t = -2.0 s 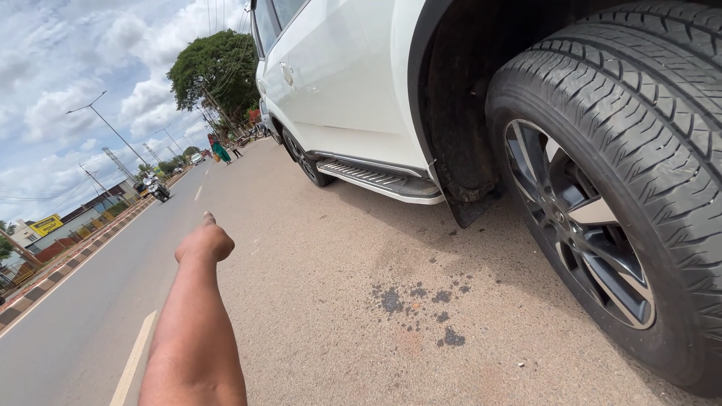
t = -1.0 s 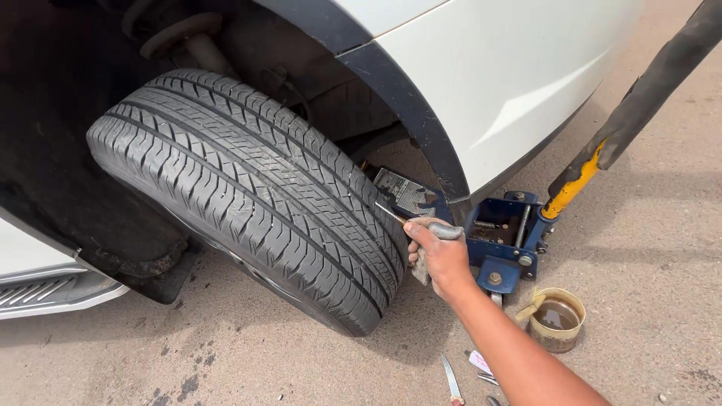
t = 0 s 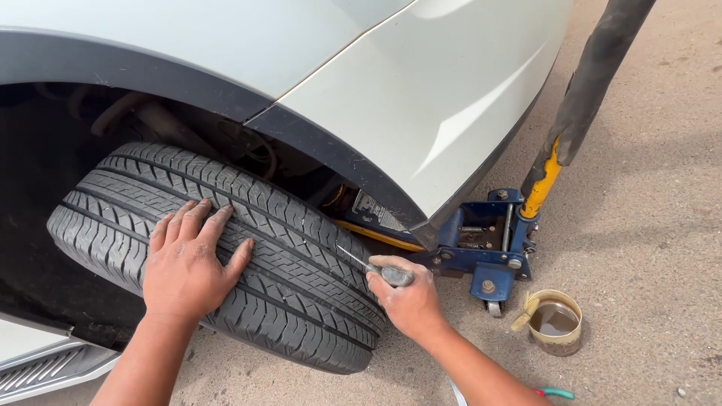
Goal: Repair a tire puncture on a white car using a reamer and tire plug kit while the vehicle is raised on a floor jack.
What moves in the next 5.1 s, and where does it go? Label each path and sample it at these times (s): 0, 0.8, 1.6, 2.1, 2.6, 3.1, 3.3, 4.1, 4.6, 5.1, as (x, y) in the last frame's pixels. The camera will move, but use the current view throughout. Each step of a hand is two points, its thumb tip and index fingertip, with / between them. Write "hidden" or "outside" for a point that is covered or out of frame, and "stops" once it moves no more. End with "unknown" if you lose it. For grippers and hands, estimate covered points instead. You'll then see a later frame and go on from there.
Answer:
gray pistol-grip tire reamer: (389, 274) (359, 289) (401, 255) (397, 260) (387, 261) (396, 270) (395, 274) (354, 271) (392, 252) (391, 245)
left hand: (251, 241)/(224, 206) (261, 236)/(233, 209) (266, 241)/(230, 211) (267, 238)/(233, 212) (261, 234)/(234, 212) (254, 229)/(235, 207) (253, 228)/(234, 207) (259, 226)/(237, 203) (253, 231)/(229, 208) (253, 231)/(228, 209)
right hand: (370, 278)/(371, 265) (350, 281)/(356, 258) (383, 252)/(376, 250) (384, 250)/(371, 255) (377, 231)/(380, 248) (387, 255)/(390, 263) (378, 278)/(376, 264) (348, 277)/(353, 241) (376, 258)/(365, 248) (381, 242)/(365, 243)

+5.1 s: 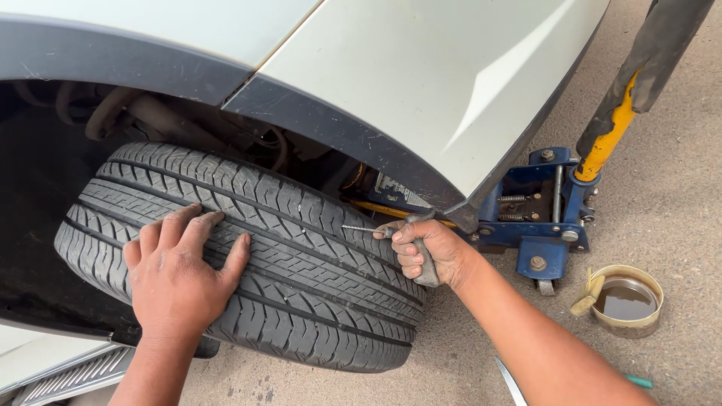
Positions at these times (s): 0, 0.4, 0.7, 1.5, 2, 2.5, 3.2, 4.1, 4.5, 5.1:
gray pistol-grip tire reamer: (411, 237) (410, 240) (411, 251) (413, 251) (419, 262) (394, 269) (392, 272) (412, 235) (406, 230) (397, 285)
left hand: (245, 239)/(216, 216) (241, 237)/(215, 215) (238, 236)/(215, 213) (234, 235)/(215, 214) (233, 235)/(215, 214) (234, 233)/(216, 211) (240, 236)/(216, 216) (239, 232)/(216, 214) (235, 232)/(216, 214) (225, 234)/(208, 217)
right hand: (398, 235)/(380, 236) (396, 223)/(382, 235) (398, 235)/(384, 243) (401, 228)/(401, 245) (403, 268)/(397, 256) (378, 276)/(379, 250) (371, 273)/(367, 251) (398, 217)/(385, 231) (380, 204)/(388, 224) (396, 267)/(384, 270)

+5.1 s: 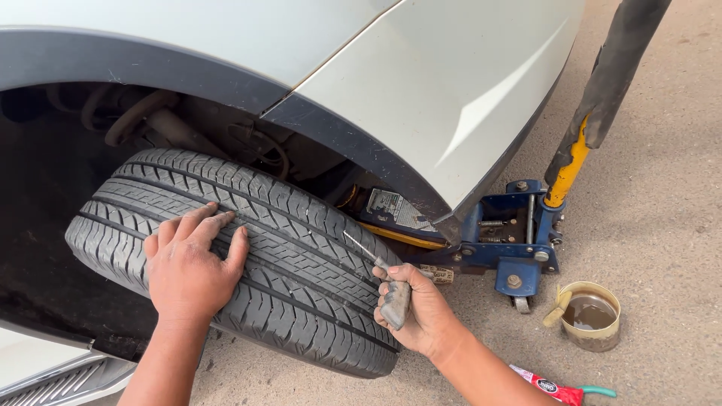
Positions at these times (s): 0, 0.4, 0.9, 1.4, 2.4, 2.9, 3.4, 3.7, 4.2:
gray pistol-grip tire reamer: (393, 288) (398, 269) (367, 277) (389, 272) (383, 275) (378, 274) (376, 269) (378, 264) (378, 273)
left hand: (243, 231)/(228, 216) (246, 229)/(232, 213) (250, 230)/(235, 219) (246, 230)/(236, 231) (238, 231)/(227, 230) unknown
right hand: (393, 270)/(380, 275) (382, 274)/(379, 257) (357, 275)/(359, 249) (369, 268)/(363, 251) (387, 244)/(378, 264) (381, 241)/(374, 261) (379, 236)/(372, 256) stops

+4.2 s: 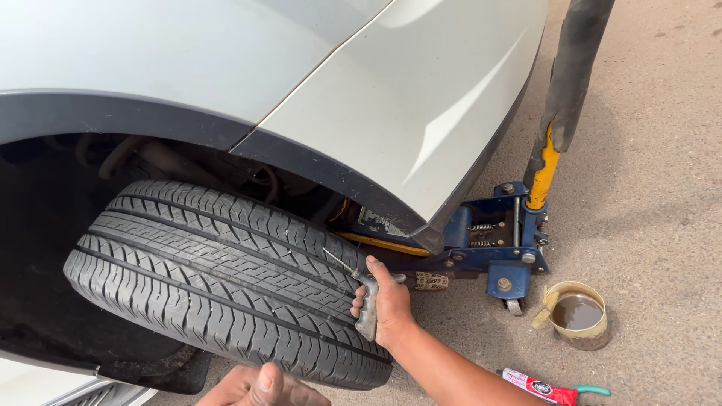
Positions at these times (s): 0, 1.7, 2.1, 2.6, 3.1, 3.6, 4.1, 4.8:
gray pistol-grip tire reamer: (369, 292) (368, 237) (359, 278) (338, 292) (378, 262) (373, 248) (376, 257) (374, 278)
left hand: (272, 359)/(305, 403) (157, 227)/(174, 192) (258, 261)/(218, 218) (263, 267)/(230, 231) (263, 267)/(231, 232) (262, 267)/(231, 235) (256, 265)/(225, 233) (257, 263)/(227, 235)
right hand: (371, 258)/(363, 271) (355, 232)/(347, 244) (362, 244)/(355, 262) (331, 283)/(335, 263) (366, 248)/(368, 253) (362, 224)/(367, 236) (360, 233)/(357, 242) (354, 277)/(353, 268)

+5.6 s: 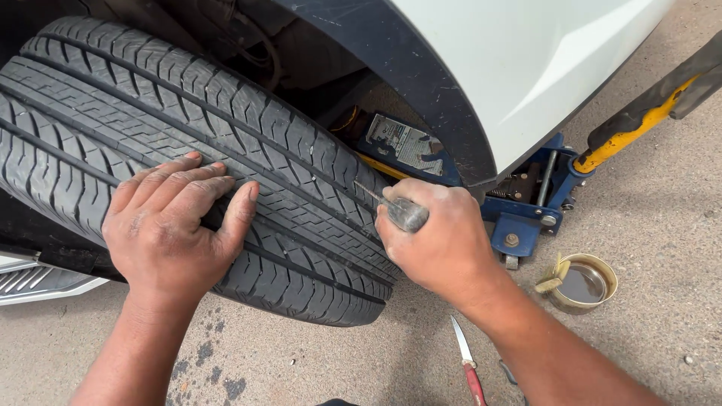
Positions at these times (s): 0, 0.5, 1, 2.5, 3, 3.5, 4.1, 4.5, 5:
gray pistol-grip tire reamer: (402, 211) (389, 244) (415, 203) (451, 248) (464, 342) (509, 371) outside stops
small yellow brush: (553, 279) (553, 279) (553, 279) hidden hidden hidden hidden hidden (576, 288)
left hand: (248, 179)/(226, 188) (225, 182)/(213, 200) (222, 178)/(212, 203) unknown
right hand: (379, 220)/(382, 210) (363, 230)/(371, 219) (400, 172)/(402, 179) (448, 286)/(451, 289) (457, 274)/(464, 275) (484, 303)/(497, 302) (529, 300)/(523, 287) (542, 295)/(540, 286) (589, 298)/(593, 288)

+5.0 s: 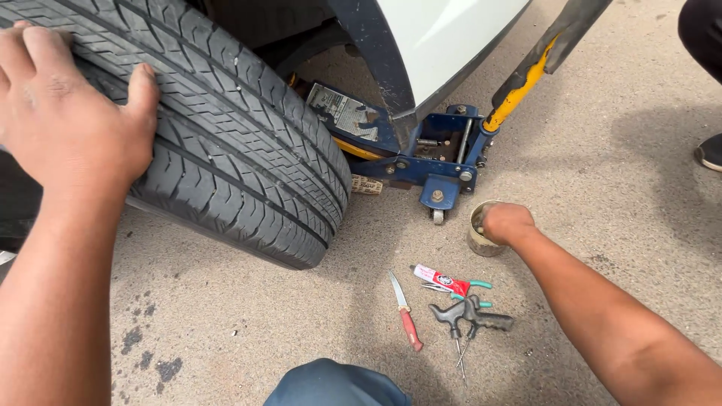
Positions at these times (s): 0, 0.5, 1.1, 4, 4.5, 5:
gray pistol-grip tire reamer: (479, 319) (479, 319) (479, 319) (479, 319) (440, 276) (389, 168)
small yellow brush: (481, 221) (335, 100) (360, 121) (479, 208) stops
left hand: (133, 82)/(56, 51) (135, 78)/(60, 46) (137, 71)/(59, 35) unknown
right hand: (489, 226)/(492, 221) (343, 121)/(357, 116) (364, 133)/(379, 137) (490, 324)/(487, 311) (462, 302)/(448, 287) (363, 180)/(365, 166)

